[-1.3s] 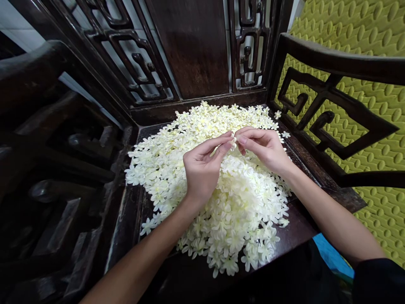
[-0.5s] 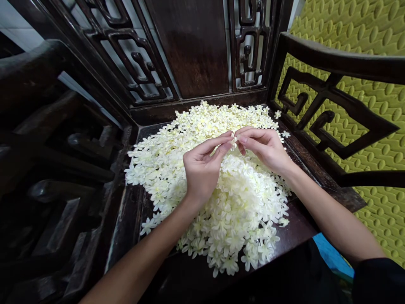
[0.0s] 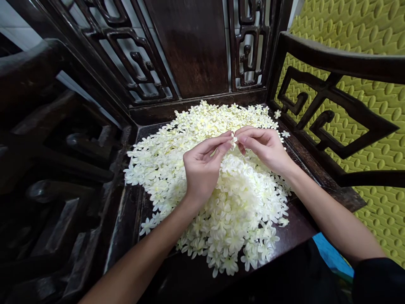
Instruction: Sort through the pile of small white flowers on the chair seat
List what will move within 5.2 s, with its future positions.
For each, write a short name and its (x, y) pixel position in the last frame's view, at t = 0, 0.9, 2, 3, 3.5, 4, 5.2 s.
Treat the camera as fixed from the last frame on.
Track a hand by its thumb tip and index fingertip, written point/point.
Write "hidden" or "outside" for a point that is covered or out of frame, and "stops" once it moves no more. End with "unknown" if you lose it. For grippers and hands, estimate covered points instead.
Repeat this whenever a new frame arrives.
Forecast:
small white flower: (234, 139) (225, 144) (227, 141) (226, 142) (230, 142) stops
left hand: (233, 145)/(233, 140) (220, 138)/(218, 141) (225, 138)/(227, 145) (225, 140)/(218, 146) (229, 141)/(229, 144) stops
right hand: (240, 140)/(235, 144) (247, 128)/(246, 137) (234, 145)/(234, 146) (240, 132)/(241, 137) (235, 147)/(230, 147) stops

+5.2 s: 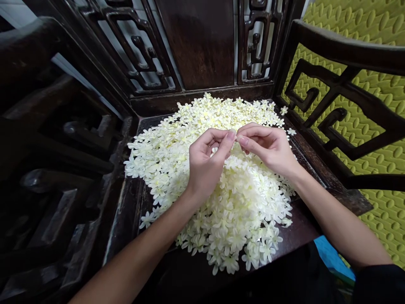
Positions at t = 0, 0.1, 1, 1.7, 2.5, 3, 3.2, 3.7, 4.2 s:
small white flower: (236, 139) (236, 140) (238, 139) (237, 138) (231, 135) (220, 138) (226, 146) (232, 133) (235, 133)
left hand: (236, 134)/(233, 142) (236, 134)/(234, 142) (237, 135)/(234, 138) (235, 134)/(232, 142) (228, 132)/(226, 141) (220, 136)/(211, 140) (221, 146)/(209, 137) (237, 136)/(229, 133) (235, 134)/(232, 131)
right hand: (238, 144)/(235, 143) (239, 144)/(236, 143) (240, 144)/(237, 143) (240, 139)/(239, 141) (245, 132)/(243, 136) (253, 128)/(252, 144) (234, 157)/(237, 143) (237, 145)/(238, 135) (239, 143)/(237, 137)

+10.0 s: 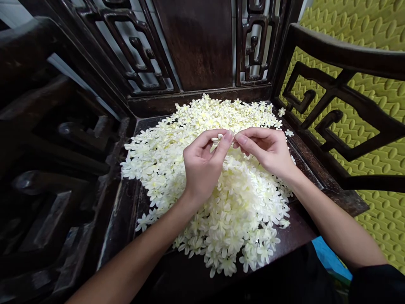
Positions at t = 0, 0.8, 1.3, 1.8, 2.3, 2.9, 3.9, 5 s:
small white flower: (233, 139) (233, 139) (236, 137) (221, 133) (231, 132) (234, 137) (230, 141) (237, 145)
left hand: (233, 136)/(231, 136) (233, 135)/(230, 137) (237, 138)/(232, 138) (221, 130)/(221, 129) (232, 136)/(230, 124) (234, 138)/(234, 135) (228, 137)/(228, 140) (235, 143)/(237, 146)
right hand: (235, 143)/(233, 143) (235, 146)/(233, 143) (233, 148)/(235, 144) (254, 126)/(253, 133) (238, 142)/(237, 138) (239, 145)/(236, 142) (236, 148)/(234, 145) (241, 146)/(241, 146)

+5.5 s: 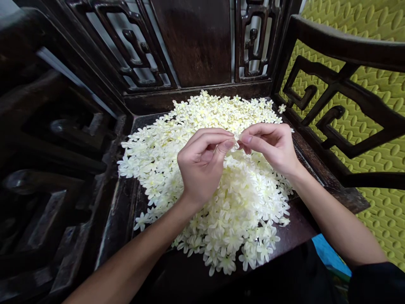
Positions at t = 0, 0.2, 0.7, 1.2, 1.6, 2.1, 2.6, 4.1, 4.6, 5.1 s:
small white flower: (236, 143) (238, 144) (236, 146) (236, 143) (237, 145) (237, 143) (229, 135) (238, 143) (236, 142) (231, 140)
left hand: (233, 141)/(235, 143) (235, 145)/(239, 145) (231, 143)/(236, 144) (233, 141)/(237, 144) (234, 144)/(237, 143) (232, 141)/(235, 143) (224, 135)/(227, 137) (234, 142)/(237, 144) (233, 140)/(235, 143) (227, 136)/(228, 139)
right hand: (241, 142)/(239, 143) (240, 143)/(239, 145) (238, 147)/(237, 146) (239, 140)/(238, 148) (240, 145)/(236, 148) (238, 147)/(239, 148) (247, 137)/(248, 147) (240, 144)/(241, 146) (237, 141)/(239, 147) (236, 145)/(236, 145)

